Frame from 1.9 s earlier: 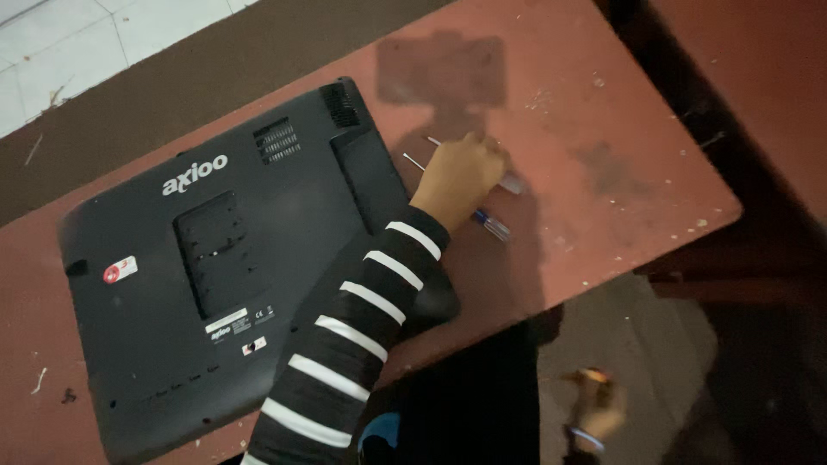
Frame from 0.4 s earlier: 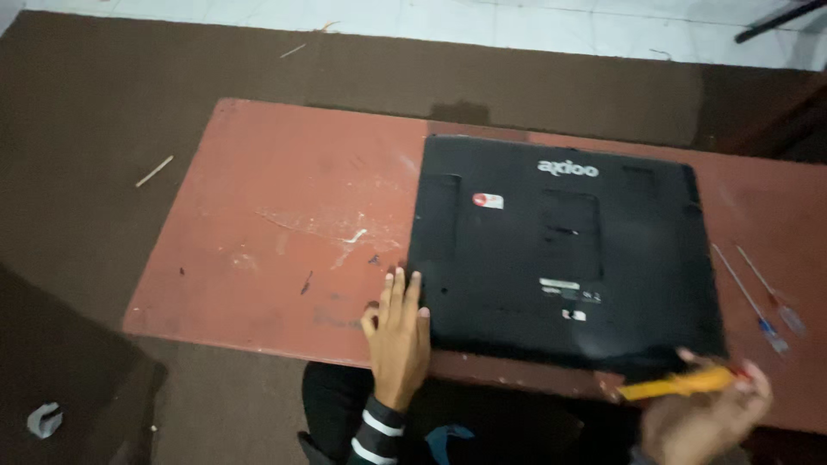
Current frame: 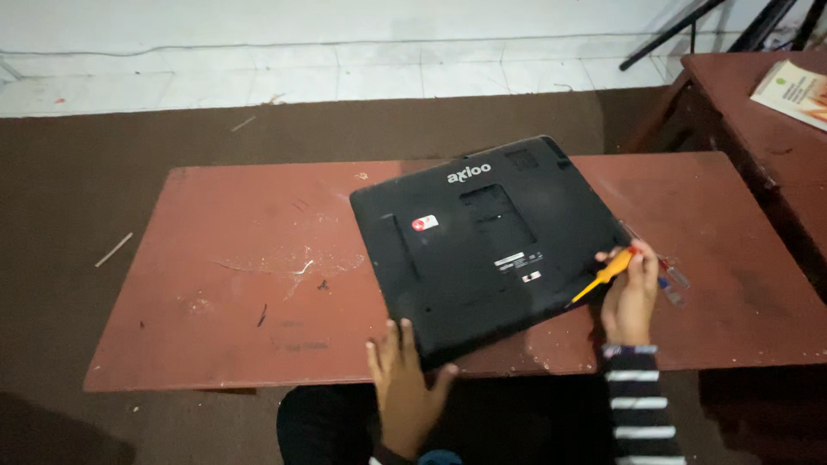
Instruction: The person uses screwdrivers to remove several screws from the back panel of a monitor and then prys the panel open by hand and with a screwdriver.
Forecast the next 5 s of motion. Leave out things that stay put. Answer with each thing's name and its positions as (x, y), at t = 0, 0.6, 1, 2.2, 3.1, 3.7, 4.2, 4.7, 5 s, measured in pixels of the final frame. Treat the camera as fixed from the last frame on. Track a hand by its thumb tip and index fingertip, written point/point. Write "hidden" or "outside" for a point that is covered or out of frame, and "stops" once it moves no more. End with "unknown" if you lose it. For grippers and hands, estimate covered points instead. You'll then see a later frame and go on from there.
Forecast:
black Axioo monitor: (488, 245) (478, 275) (488, 267) (492, 265) (485, 258) (487, 260) (498, 257) (511, 258) (504, 239)
yellow screwdriver with red cap: (609, 271) (629, 275) (592, 295) (599, 289) (622, 388) (551, 337) (558, 455) (631, 399) (659, 349)
left hand: (456, 366)/(407, 323) (411, 254)/(389, 233) (412, 266)/(380, 239) (417, 267)/(389, 242) (413, 270)/(387, 242) (413, 268)/(388, 241) (405, 268)/(371, 240) (423, 307)/(391, 285) (382, 334)/(390, 312)
right hand: (638, 252)/(634, 242) (610, 276)/(621, 262) (558, 311)/(585, 253) (575, 310)/(593, 247) (701, 375)/(688, 394) (599, 341)/(587, 346) (520, 447)/(577, 392) (645, 414)/(609, 388) (643, 375)/(637, 308)

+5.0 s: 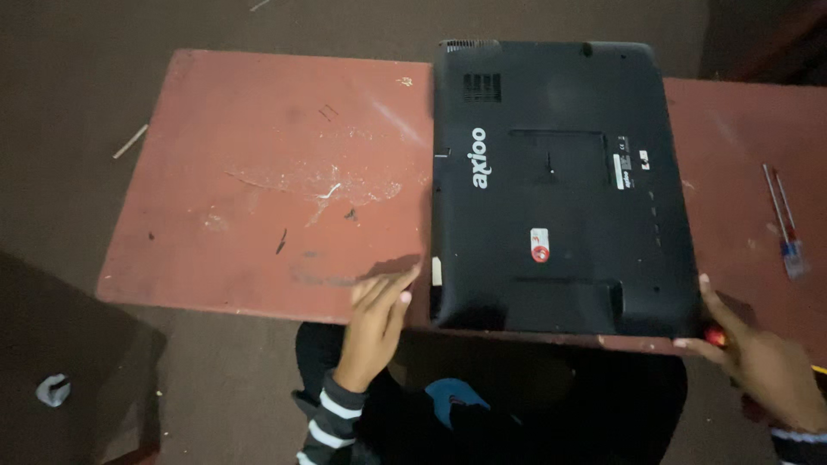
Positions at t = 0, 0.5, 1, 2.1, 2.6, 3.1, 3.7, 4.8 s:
black Axioo monitor: (558, 183) (566, 177) (537, 181) stops
yellow screwdriver with red cap: (718, 337) (726, 335) (738, 412) (575, 321) (583, 319) (550, 333) (572, 355) (565, 350)
left hand: (407, 294)/(418, 267) (412, 297)/(401, 266) (446, 319)/(412, 256) (448, 321)/(417, 260) (447, 320)/(417, 259) (548, 354)/(554, 336) (577, 366)/(589, 363) (587, 369)/(587, 349)
right hand: (689, 360)/(704, 287) (690, 345)/(706, 287) (734, 408)/(712, 408) (587, 314)/(585, 302) (600, 318)/(597, 303) (547, 343)/(543, 321) (569, 371)/(579, 355) (596, 359)/(566, 346)

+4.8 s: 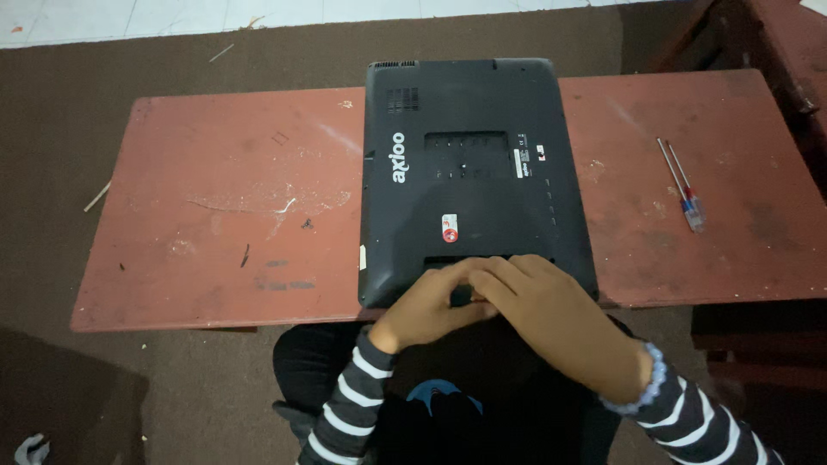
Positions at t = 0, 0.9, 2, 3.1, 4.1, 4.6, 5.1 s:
yellow screwdriver with red cap: (478, 294) (484, 285) (490, 278) (483, 272) (471, 283) (487, 286) (488, 281)
left hand: (498, 307)/(496, 292) (489, 293)/(499, 283) (492, 297)/(500, 275) (496, 296)/(483, 281) (479, 294)/(472, 281) (490, 296)/(492, 284) (496, 298)/(486, 279)
right hand: (505, 298)/(477, 289) (496, 290)/(482, 283) (478, 292)/(496, 287) (475, 291)/(496, 269) (475, 284)/(470, 282) (486, 296)/(478, 273) (480, 294)/(493, 283)

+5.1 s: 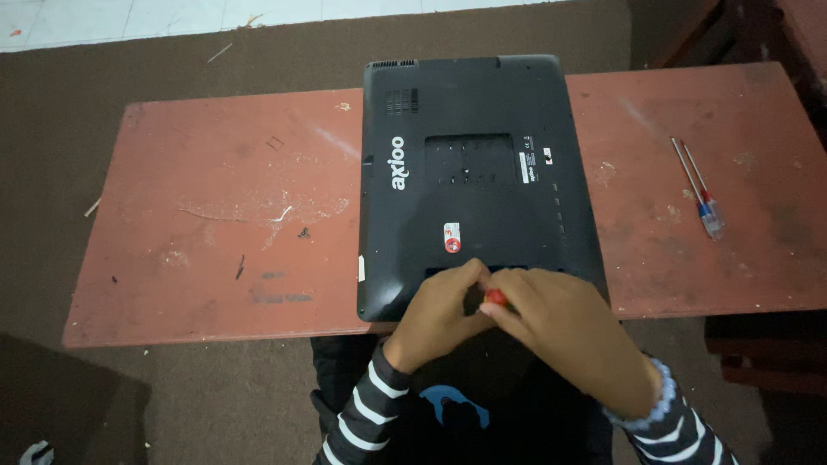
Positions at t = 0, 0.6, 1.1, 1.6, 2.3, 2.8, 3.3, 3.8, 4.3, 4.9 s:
black Axioo monitor: (473, 181) (473, 181) (473, 181) (473, 181) (473, 181) (473, 181) (473, 181) (490, 171) (494, 175) (517, 180)
yellow screwdriver with red cap: (494, 297) (488, 302) (456, 284) (353, 289) (193, 249) (191, 247) (194, 266) (179, 285) (298, 193) (447, 210)
small black screw: hidden hidden hidden (480, 304) (299, 233) (302, 232) hidden hidden hidden hidden
left hand: (502, 315)/(491, 294) (493, 314)/(493, 296) (482, 291)/(455, 289) (361, 277)/(348, 280) (175, 249)/(175, 249) (175, 246)/(175, 247) (161, 255)/(183, 253) (141, 279)/(168, 268) (269, 166)/(323, 169) (437, 181)/(459, 171)
right hand: (485, 312)/(499, 300) (493, 314)/(475, 288) (477, 323)/(476, 314) (479, 306)/(475, 304) (297, 231)/(304, 227) (306, 227)/(305, 227) (536, 266)/(557, 231) (591, 238)/(595, 204) (589, 239)/(598, 206) (608, 207)/(617, 178)

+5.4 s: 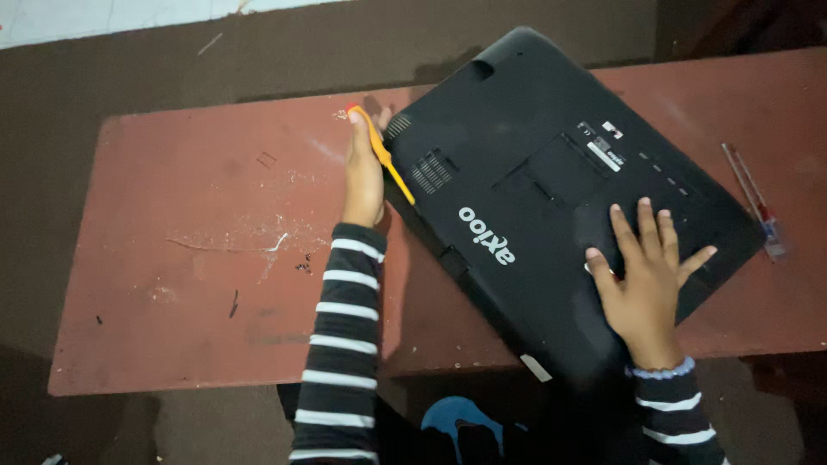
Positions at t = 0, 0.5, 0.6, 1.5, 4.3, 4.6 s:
black Axioo monitor: (569, 213) (557, 203) (553, 201) (548, 220) hidden (575, 213)
yellow screwdriver with red cap: (381, 152) (384, 200) (387, 198) (382, 175) (394, 344) (410, 355)
left hand: (360, 119)/(389, 107) (362, 170)/(383, 150) (366, 170)/(384, 150) (373, 135)/(381, 155) (423, 341)/(393, 335) (427, 341)/(397, 357)
right hand: (591, 252)/(613, 207) (603, 258)/(621, 212) (608, 258)/(623, 212) (625, 368)/(666, 333) unknown

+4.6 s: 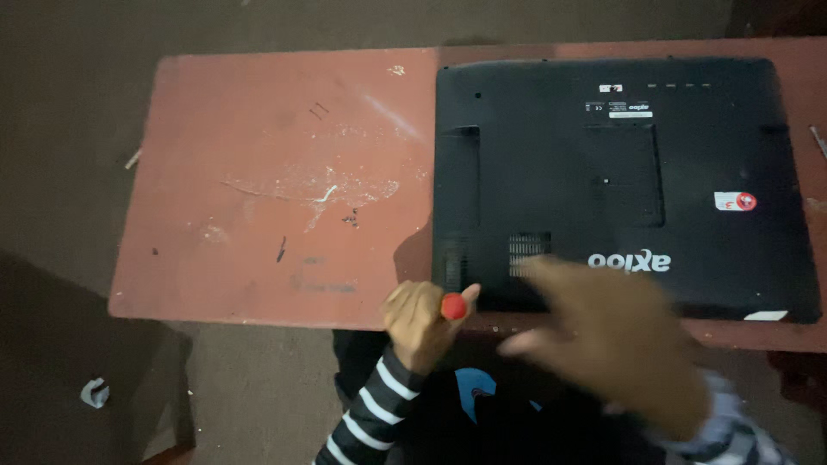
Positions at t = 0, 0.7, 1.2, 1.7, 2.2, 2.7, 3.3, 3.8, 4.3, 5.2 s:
yellow screwdriver with red cap: (454, 307) (437, 314) (433, 304) (430, 309) (425, 314) (420, 319) (441, 311) (444, 329) (446, 320) (452, 304)
left hand: (471, 295)/(440, 308) (453, 311)/(443, 311) (451, 309)/(438, 306) (449, 314)/(433, 300) (451, 316)/(442, 302) (433, 317)/(439, 304) (446, 323)/(437, 305) (459, 335)/(453, 308) (453, 343)/(449, 286) (457, 319)/(459, 293)
right hand: (512, 332)/(534, 268) (422, 342)/(438, 310) (427, 335)/(436, 305) (430, 319)/(439, 303) (421, 329)/(429, 326) (415, 342)/(426, 315) (429, 330)/(431, 304) (431, 320)/(431, 297) (450, 323)/(435, 302) (451, 318)/(435, 294)

